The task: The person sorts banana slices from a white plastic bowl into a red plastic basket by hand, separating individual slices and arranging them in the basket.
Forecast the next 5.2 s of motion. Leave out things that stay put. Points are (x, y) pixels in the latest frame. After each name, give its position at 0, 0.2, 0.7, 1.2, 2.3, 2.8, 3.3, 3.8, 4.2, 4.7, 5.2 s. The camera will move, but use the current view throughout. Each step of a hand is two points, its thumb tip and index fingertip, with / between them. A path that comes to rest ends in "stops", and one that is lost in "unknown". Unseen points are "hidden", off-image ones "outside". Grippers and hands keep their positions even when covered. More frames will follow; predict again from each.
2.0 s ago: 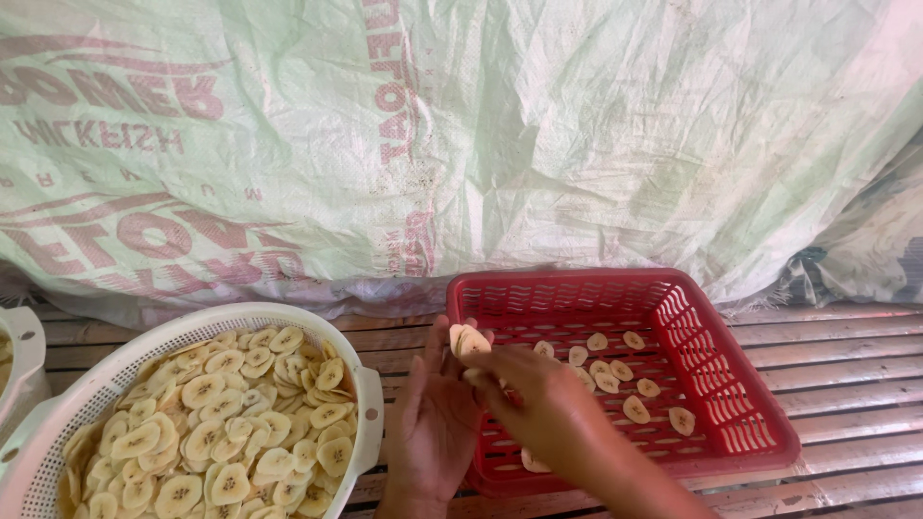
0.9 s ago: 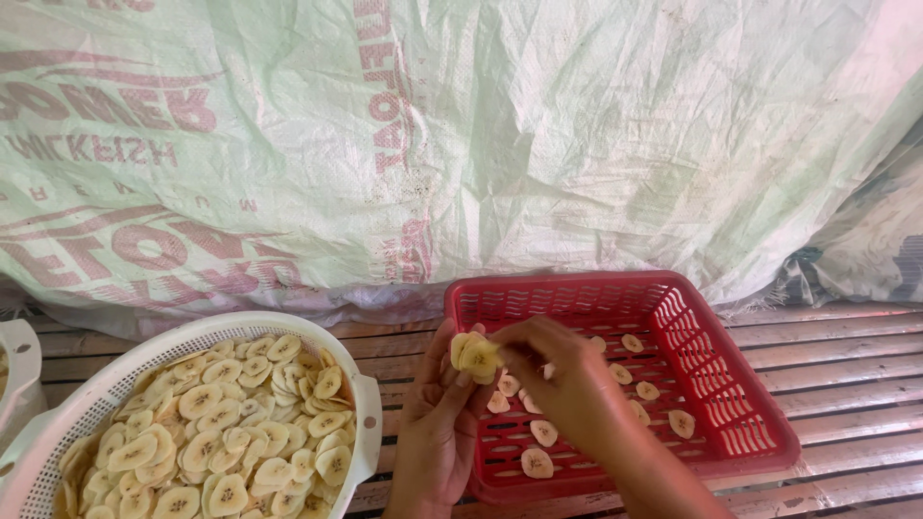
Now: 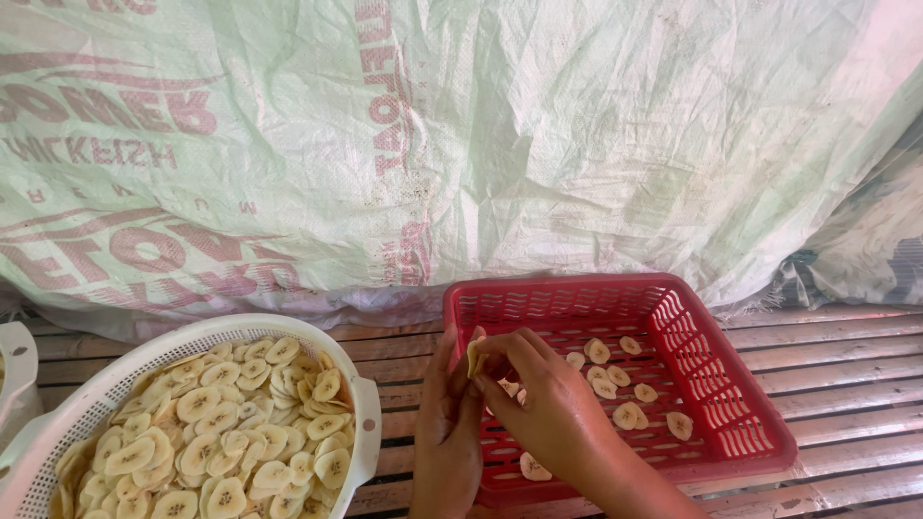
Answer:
bunch of banana slices: (475, 358) (478, 359) (472, 357) (476, 358) (478, 366) (484, 369) (477, 362) (498, 384) (495, 368) (521, 383) hidden
left hand: (474, 384)/(453, 330) (477, 387)/(455, 332) (463, 377)/(449, 328) (485, 397)/(463, 333) (456, 370)/(468, 345) (464, 374)/(477, 347) (453, 365)/(466, 352) (501, 399)/(498, 376) (488, 380)/(483, 368) (511, 398)/(500, 374) (398, 426)/(401, 381)
right hand: (482, 380)/(482, 353) (486, 383)/(483, 343) (537, 349)/(534, 324) (471, 390)/(481, 340) (590, 305)/(585, 289) (495, 387)/(488, 360) (568, 396)/(555, 378) (509, 387)/(488, 359) (615, 352)/(609, 341) (560, 382)/(551, 335) (651, 329)/(644, 313)

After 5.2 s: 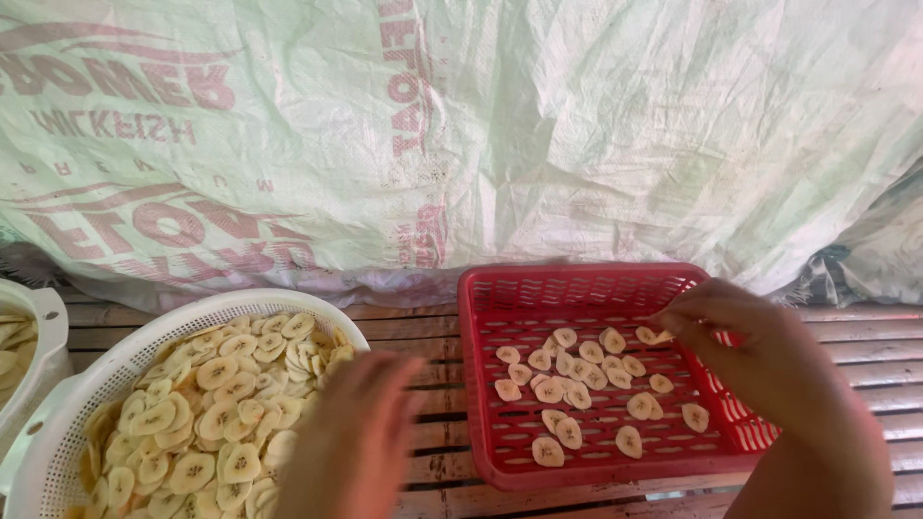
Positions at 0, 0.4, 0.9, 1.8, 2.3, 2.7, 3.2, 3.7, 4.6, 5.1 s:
bunch of banana slices: hidden (342, 394) (345, 411) (288, 323) (477, 331) (488, 335) (490, 342) (494, 341) (500, 349) (499, 354)
left hand: (413, 405)/(418, 362) (359, 419)/(347, 372) (349, 466)/(366, 391) (314, 338)/(315, 311) (483, 321)/(482, 309) (471, 330)/(487, 315) (468, 336)/(484, 320) (485, 349)/(485, 317) (496, 357)/(493, 322) (503, 356)/(499, 320)
right hand: (674, 325)/(668, 308) (661, 317)/(656, 296) (655, 318)/(650, 297) (635, 323)/(631, 302) (528, 371)/(511, 322) (515, 354)/(508, 327) (591, 302)/(580, 286) (534, 365)/(523, 337) (629, 294)/(618, 278) (519, 359)/(517, 332)

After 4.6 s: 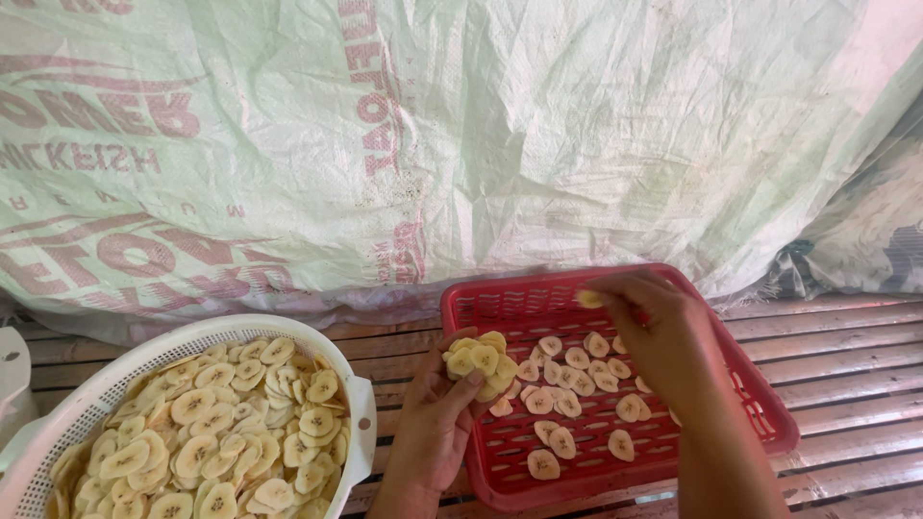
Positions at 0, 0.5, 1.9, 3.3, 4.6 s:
bunch of banana slices: (480, 363) (479, 368) (483, 375) (478, 392) (458, 372)
left hand: (477, 371)/(472, 335) (484, 370)/(477, 333) (486, 367)/(487, 349) (477, 377)/(486, 359) (460, 357)/(465, 348)
right hand: (604, 299)/(592, 284) (500, 372)/(496, 345) (566, 325)/(566, 323) (482, 378)/(464, 349) (514, 356)/(496, 338)

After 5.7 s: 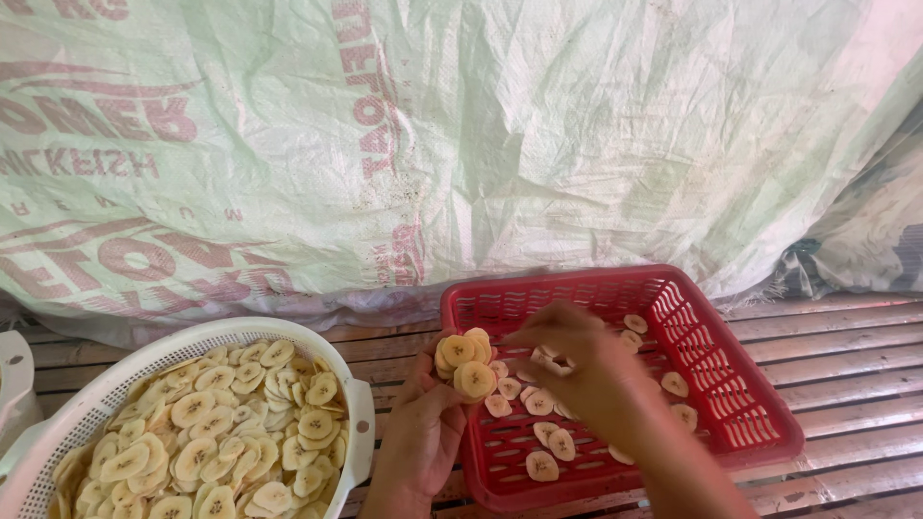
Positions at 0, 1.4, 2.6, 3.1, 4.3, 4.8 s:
bunch of banana slices: (467, 362) (467, 357) (477, 362) (478, 362) (485, 385) (482, 381)
left hand: (461, 386)/(455, 335) (475, 383)/(454, 327) (485, 389)/(462, 330) (490, 387)/(468, 330) (492, 392)/(495, 361) (484, 376)/(492, 371)
right hand: (515, 363)/(511, 341) (506, 375)/(497, 357) (515, 378)/(517, 362) (516, 379)/(518, 343) (506, 366)/(498, 352) (555, 337)/(552, 324)

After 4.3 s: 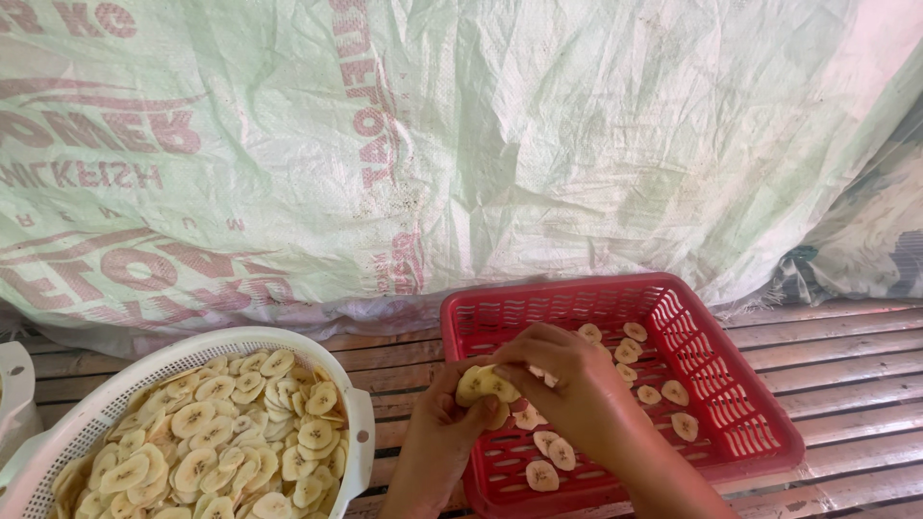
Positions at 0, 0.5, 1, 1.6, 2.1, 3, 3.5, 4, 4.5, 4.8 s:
bunch of banana slices: (486, 391) (483, 388) (474, 382) (469, 382) (461, 375) (464, 373) (446, 361) (485, 373) (479, 368) (487, 369)
banana slice: hidden hidden hidden (486, 371) (550, 324) hidden hidden hidden hidden hidden
left hand: (493, 398)/(496, 367) (486, 382)/(493, 377) (476, 376)/(482, 367) (474, 374)/(478, 375) (467, 372)/(469, 367) (452, 377)/(466, 344) (450, 374)/(462, 351) (485, 388)/(504, 381) (474, 379)/(493, 371) (481, 378)/(498, 373)
right hand: (507, 373)/(499, 358) (555, 343)/(552, 330) (553, 321)/(544, 312) (506, 371)/(490, 356) (567, 318)/(557, 307) (562, 364)/(550, 343) (526, 373)/(515, 356) (498, 389)/(483, 364) (539, 348)/(533, 322) (515, 375)/(500, 342)

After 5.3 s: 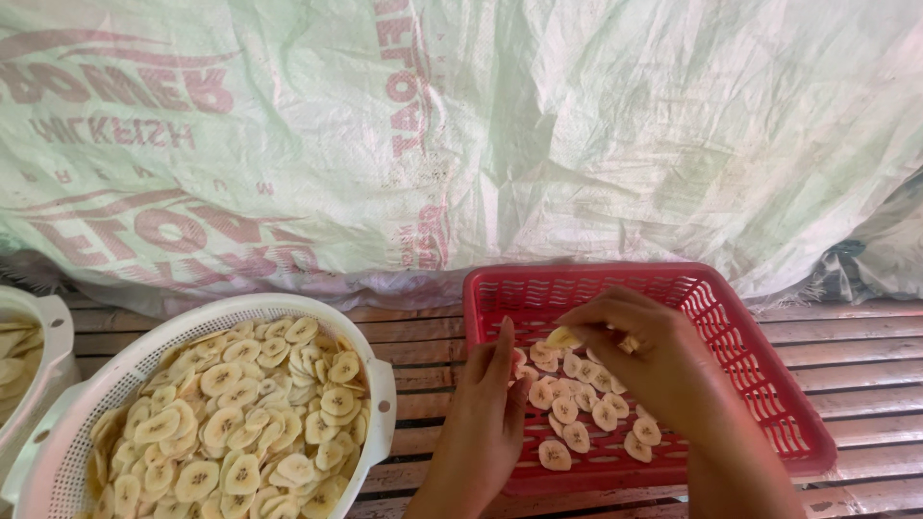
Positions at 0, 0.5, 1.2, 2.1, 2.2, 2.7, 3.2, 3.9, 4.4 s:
bunch of banana slices: hidden hidden hidden (478, 341) (483, 335) (512, 358) (507, 355) (511, 360) (514, 357)
banana slice: hidden hidden hidden hidden hidden (536, 332) (637, 288) hidden hidden
left hand: (527, 386)/(510, 325) (328, 435)/(310, 377) (215, 416)/(261, 357) (471, 331)/(478, 291) (489, 331)/(493, 290) (507, 345)/(521, 335) (493, 342)/(501, 341) (500, 347)/(512, 347) (510, 348)/(517, 347)
right hand: (578, 340)/(569, 322) (642, 315)/(638, 298) (642, 314)/(638, 297) (554, 360)/(544, 342) (568, 337)/(560, 320) (556, 332)/(548, 319) (655, 280)/(648, 283) (530, 362)/(524, 330) (643, 287)/(638, 286)

